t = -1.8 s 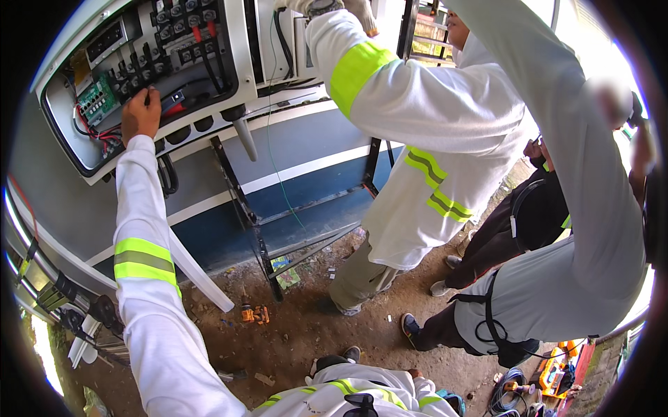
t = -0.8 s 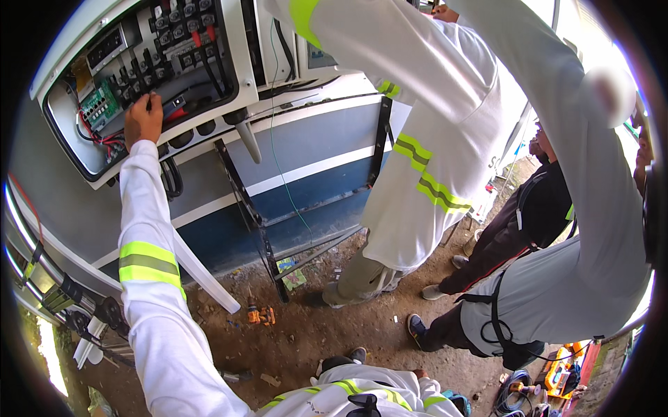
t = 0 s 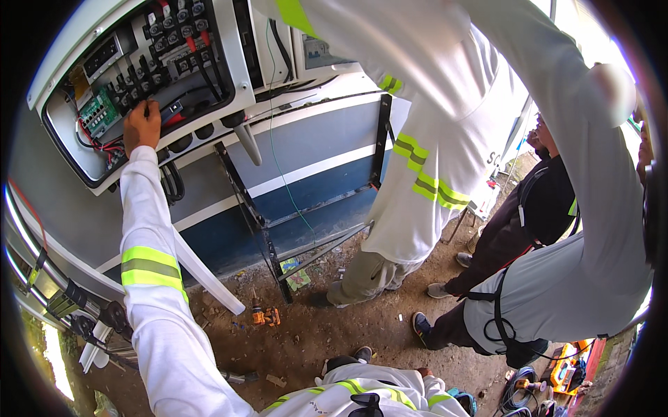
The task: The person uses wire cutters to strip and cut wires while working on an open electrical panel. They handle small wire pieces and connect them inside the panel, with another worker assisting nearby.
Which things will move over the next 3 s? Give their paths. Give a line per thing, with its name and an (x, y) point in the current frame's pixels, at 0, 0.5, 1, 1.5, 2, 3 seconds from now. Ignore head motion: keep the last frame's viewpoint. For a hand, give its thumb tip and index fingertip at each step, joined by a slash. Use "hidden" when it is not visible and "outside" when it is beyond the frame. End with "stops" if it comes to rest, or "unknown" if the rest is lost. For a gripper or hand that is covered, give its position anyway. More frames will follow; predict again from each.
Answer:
right hand: (410, 379)/(410, 375) (409, 377)/(410, 375) (410, 377)/(411, 374) (410, 376)/(410, 374) (410, 376)/(411, 373) (419, 334)/(419, 334)

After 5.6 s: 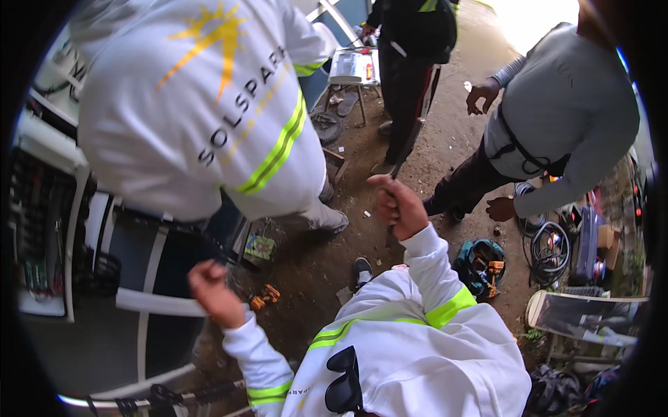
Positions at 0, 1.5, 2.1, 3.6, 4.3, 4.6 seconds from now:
short black cable piece: (402, 158) (290, 372) (320, 369) (307, 383) (311, 357) (316, 359)
left hand: (188, 285)/(203, 267) (251, 391)/(289, 383) (267, 366)/(293, 370) outside/(299, 407) (265, 385)/(272, 368) (280, 375)/(293, 347)
right hand: (395, 175)/(378, 175) (329, 363)/(351, 371) (358, 361)/(366, 353) (352, 362)/(361, 357) (356, 321)/(359, 321) (393, 292)/(386, 289)

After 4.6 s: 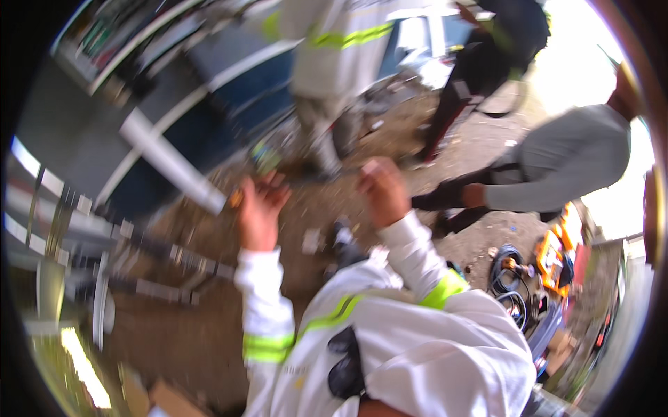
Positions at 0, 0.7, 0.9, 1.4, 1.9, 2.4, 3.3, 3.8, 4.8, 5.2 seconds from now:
short black cable piece: (281, 187) (294, 183) (291, 184) (272, 204) (261, 224) (265, 225) (267, 177) (319, 132) (330, 129) (277, 144)
left hand: (242, 184)/(267, 176) (215, 215)/(242, 187) (207, 218)/(235, 193) (198, 244)/(221, 210) (214, 255)/(224, 236) (223, 262)/(235, 245) (209, 223)/(254, 202) (273, 149)/(309, 167) (291, 104)/(304, 102) (244, 106)/(271, 102)
right hand: (373, 167)/(368, 166) (376, 155)/(355, 157) (372, 157)/(354, 159) (357, 166)/(341, 169) (325, 172)/(308, 188) (309, 165)/(295, 185) (339, 114)/(325, 140) (354, 94)/(348, 130) (339, 121)/(325, 131) (276, 155)/(281, 144)

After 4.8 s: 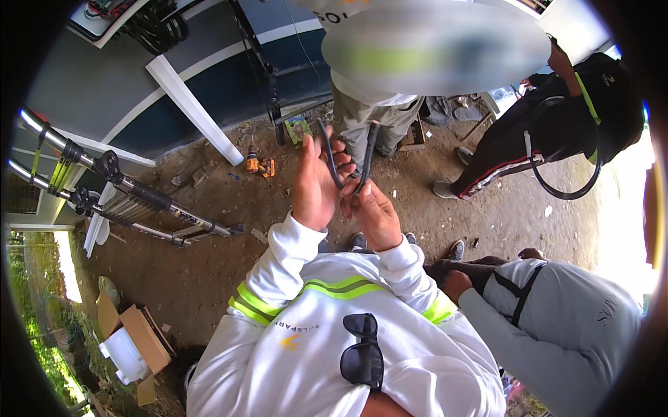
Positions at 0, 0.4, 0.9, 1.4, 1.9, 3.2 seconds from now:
short black cable piece: (349, 193) (273, 192) (238, 189) (222, 194) (195, 187) (200, 213)
left hand: (307, 142)/(332, 133) (244, 127)/(287, 123) (219, 120)/(248, 136) (198, 146)/(231, 135) (189, 183)/(203, 172) (209, 195)/(215, 190)
right hand: (364, 188)/(342, 190) (270, 204)/(282, 190) (232, 198)/(249, 191) (227, 203)/(235, 193) (218, 206)/(213, 189) (202, 194)/(206, 192)

